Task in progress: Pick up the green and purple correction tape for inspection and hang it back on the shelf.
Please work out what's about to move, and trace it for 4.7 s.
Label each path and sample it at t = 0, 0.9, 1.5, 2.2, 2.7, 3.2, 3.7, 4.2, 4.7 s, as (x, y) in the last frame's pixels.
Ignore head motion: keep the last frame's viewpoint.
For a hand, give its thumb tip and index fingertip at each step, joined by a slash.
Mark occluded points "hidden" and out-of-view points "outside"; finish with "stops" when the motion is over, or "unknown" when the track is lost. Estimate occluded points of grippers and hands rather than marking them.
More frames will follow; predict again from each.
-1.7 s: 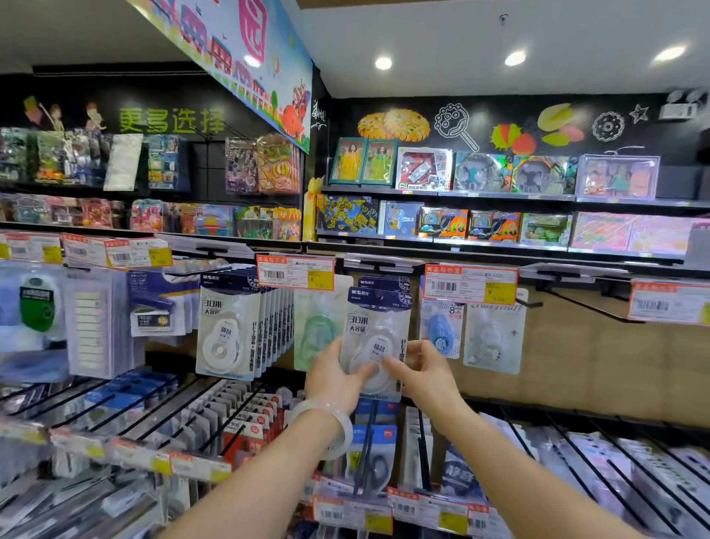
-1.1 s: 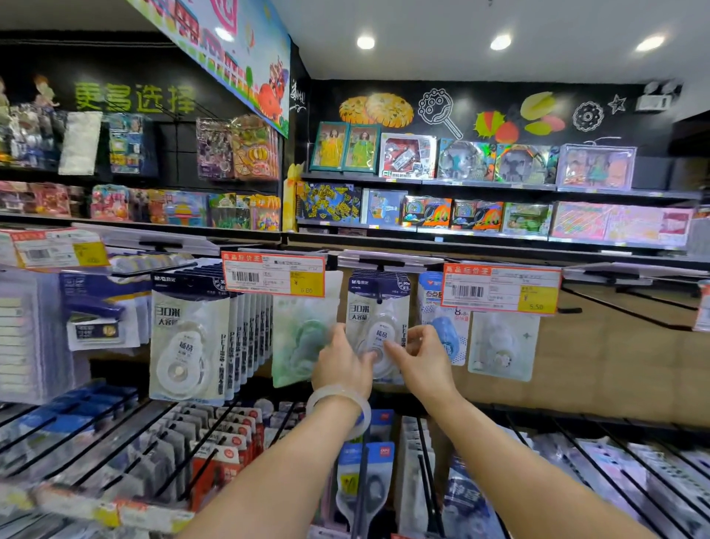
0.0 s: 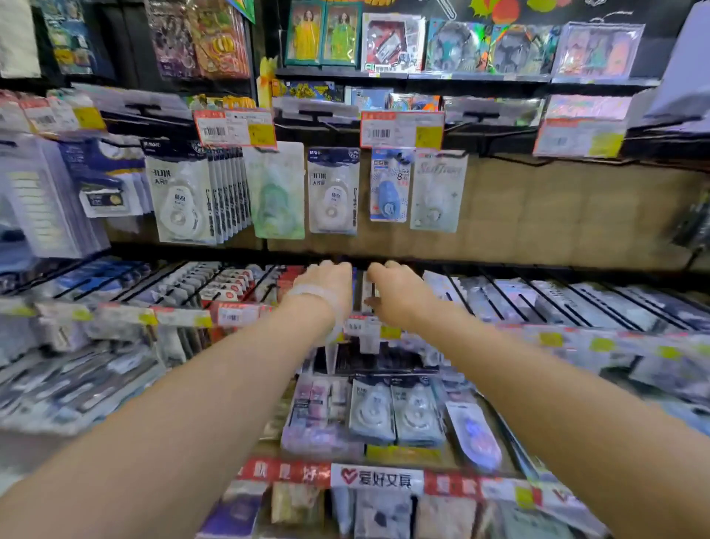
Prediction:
white correction tape pack with navy header: (416, 411) (416, 411) (411, 397) (410, 395) (413, 407) (436, 440) (441, 353) (383, 241) (328, 199)
white correction tape pack with navy header: (372, 408) (372, 408) (374, 401) (371, 402) (367, 410) (369, 435) (360, 344) (315, 251) (272, 223)
left hand: (339, 297)/(339, 278) (353, 422)/(361, 405) (377, 409)/(351, 387) (373, 410)/(346, 403) (375, 419)/(347, 407) (374, 454)/(367, 432) (363, 362)/(354, 343) (319, 268)/(314, 257) (278, 243)/(267, 233)
right hand: (367, 297)/(372, 275) (412, 419)/(416, 401) (411, 411)/(437, 391) (412, 409)/(430, 408) (411, 417)/(432, 413) (430, 435)/(450, 422) (430, 346)/(450, 331) (384, 257)/(403, 243) (335, 223)/(355, 206)

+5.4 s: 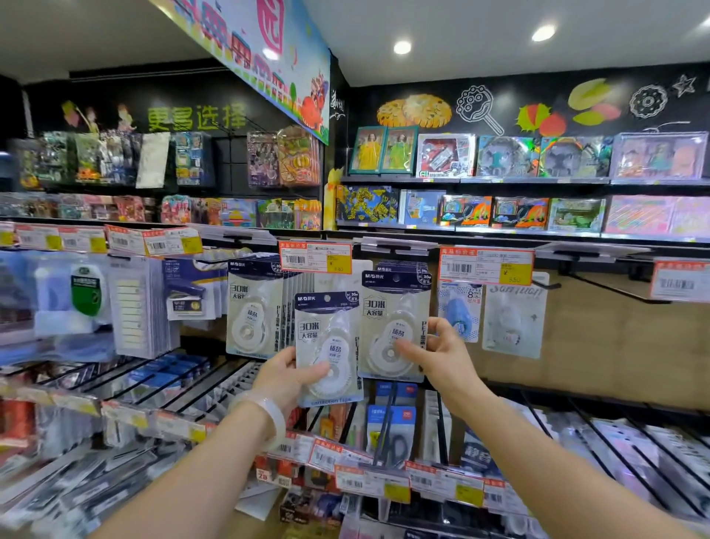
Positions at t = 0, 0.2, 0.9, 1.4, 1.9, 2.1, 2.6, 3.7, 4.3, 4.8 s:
white correction tape pack with navy header: (394, 328) (393, 330) (394, 306) (401, 287) (401, 287) hidden hidden hidden hidden hidden
white correction tape pack with navy header: (328, 347) (325, 348) (338, 353) (368, 359) (398, 349) (398, 331) (393, 333) (398, 314) stops
left hand: (332, 369)/(324, 353) (329, 368)/(321, 353) (337, 374)/(331, 355) (369, 379)/(363, 360) (397, 372)/(383, 352) (397, 346)/(375, 326) (389, 350)/(373, 326) (386, 326)/(375, 314) (384, 376)/(377, 344) (402, 477)/(405, 443)
right hand: (392, 340)/(407, 324) (392, 343)/(406, 329) (405, 313)/(416, 319) (396, 337)/(402, 346) (407, 365)/(418, 360) (406, 341)/(418, 331) (399, 340)/(409, 334) (406, 319)/(422, 317) (410, 360)/(419, 340) (437, 466)/(435, 433)

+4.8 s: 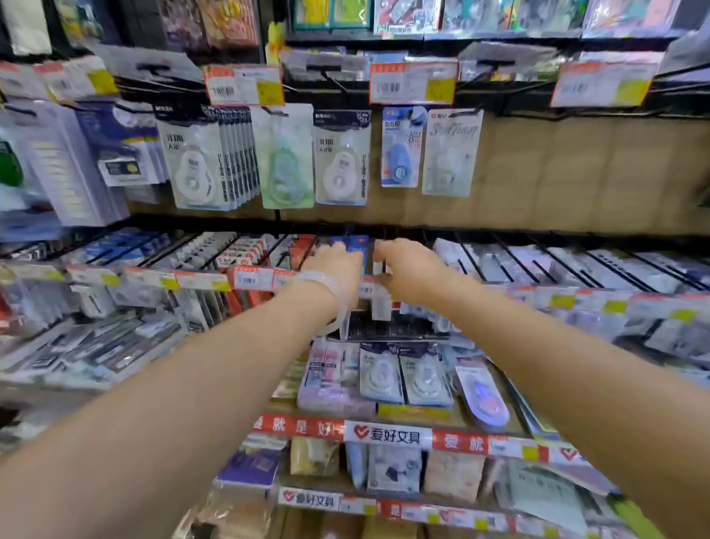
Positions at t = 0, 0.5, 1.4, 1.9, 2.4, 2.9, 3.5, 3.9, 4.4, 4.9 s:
white correction tape pack with navy header: (426, 376) (426, 376) (427, 394) (431, 396) (425, 390) (427, 393) (438, 321) (421, 258) (359, 198) (345, 183)
white correction tape pack with navy header: (380, 372) (380, 372) (382, 394) (380, 394) (373, 389) (371, 394) (371, 324) (354, 267) (297, 210) (283, 194)
left hand: (347, 283)/(350, 262) (356, 381)/(368, 358) (384, 371)/(360, 358) (384, 371)/(353, 362) (376, 370)/(348, 362) (379, 397)/(364, 386) (384, 347)/(375, 330) (361, 280)/(353, 265) (299, 209)/(291, 198) (283, 190)/(274, 181)
right hand: (375, 272)/(374, 253) (412, 374)/(414, 356) (420, 378)/(443, 368) (424, 378)/(440, 381) (420, 369)/(441, 370) (423, 391)/(442, 384) (445, 332)/(465, 321) (422, 256)/(443, 246) (355, 185)/(376, 174) (343, 170)/(361, 157)

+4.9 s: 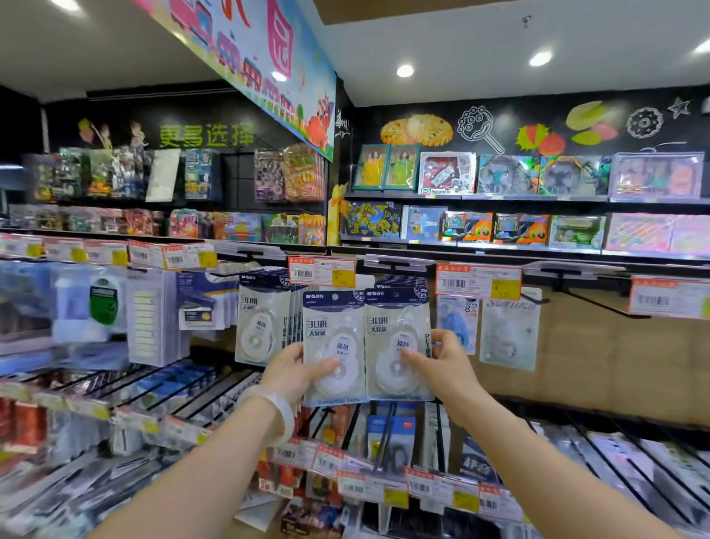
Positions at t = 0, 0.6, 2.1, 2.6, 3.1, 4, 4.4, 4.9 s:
white correction tape pack with navy header: (334, 347) (326, 354) (395, 339) (393, 338) (394, 329) (395, 338) stops
left hand: (341, 360)/(332, 347) (330, 369)/(322, 356) (388, 350)/(367, 334) (390, 348)/(371, 338) (391, 338)/(375, 332) (396, 429)/(387, 395) outside outside
right hand: (402, 345)/(420, 331) (406, 330)/(418, 324) (397, 341)/(410, 334) (400, 340)/(418, 332) (401, 334)/(420, 331) (425, 415)/(432, 386) outside outside

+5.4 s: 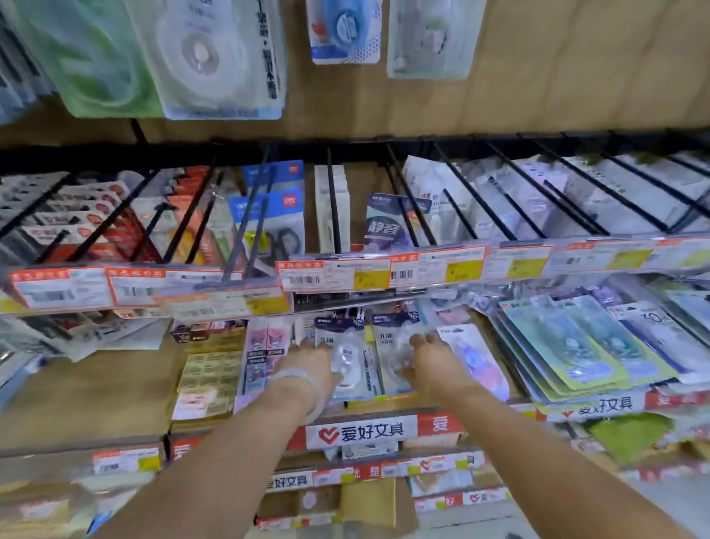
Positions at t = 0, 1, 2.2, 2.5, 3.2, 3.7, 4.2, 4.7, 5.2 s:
white correction tape pack with navy header: (399, 350) (405, 344) (445, 404) (416, 299) outside outside outside outside hidden
white correction tape pack with navy header: (345, 358) (334, 354) (279, 429) (209, 321) outside outside (27, 93) (137, 95) outside
left hand: (339, 370)/(321, 353) (341, 362)/(309, 344) (311, 472)/(286, 402) (239, 376)/(210, 303) outside outside (50, 152)/(37, 106) (159, 162)/(134, 109) (148, 24)/outside
right hand: (399, 367)/(413, 346) (406, 344)/(422, 336) (456, 412)/(472, 376) (426, 308)/(449, 260) (179, 22)/outside (187, 18)/outside (229, 22)/(283, 23) (175, 153)/(226, 133) (197, 51)/(244, 29)

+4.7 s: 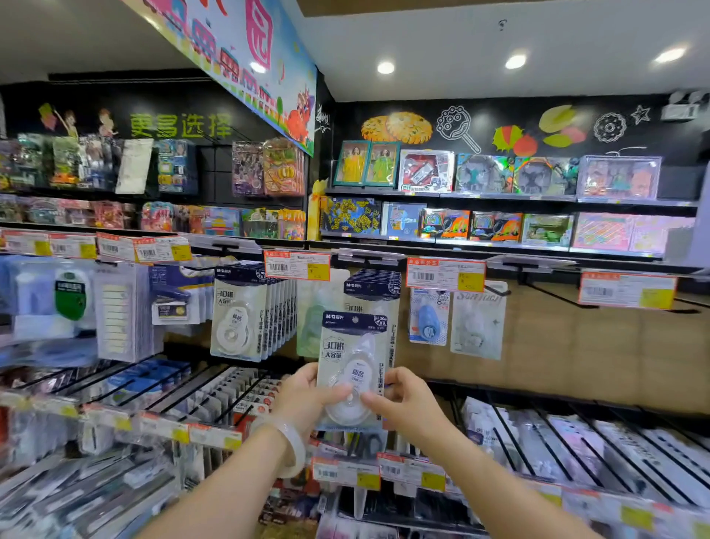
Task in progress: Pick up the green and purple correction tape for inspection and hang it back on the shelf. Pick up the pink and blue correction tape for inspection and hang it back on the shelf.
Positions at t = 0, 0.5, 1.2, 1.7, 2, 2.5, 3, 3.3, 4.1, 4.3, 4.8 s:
white correction tape pack with navy header: (353, 370) (369, 342) (365, 332) stops
left hand: (352, 394)/(346, 371) (370, 358)/(349, 335) (364, 348)/(343, 321) (369, 343)/(344, 318) (369, 342)/(351, 318) (365, 345)/(332, 315) (412, 429)/(413, 388) outside/(476, 492) outside outside outside
right hand: (357, 391)/(375, 384) (378, 361)/(391, 351) (372, 352)/(385, 343) (377, 348)/(392, 337) (376, 346)/(389, 345) (377, 359)/(397, 344) (429, 424)/(431, 392) (510, 526)/(504, 485) outside outside outside

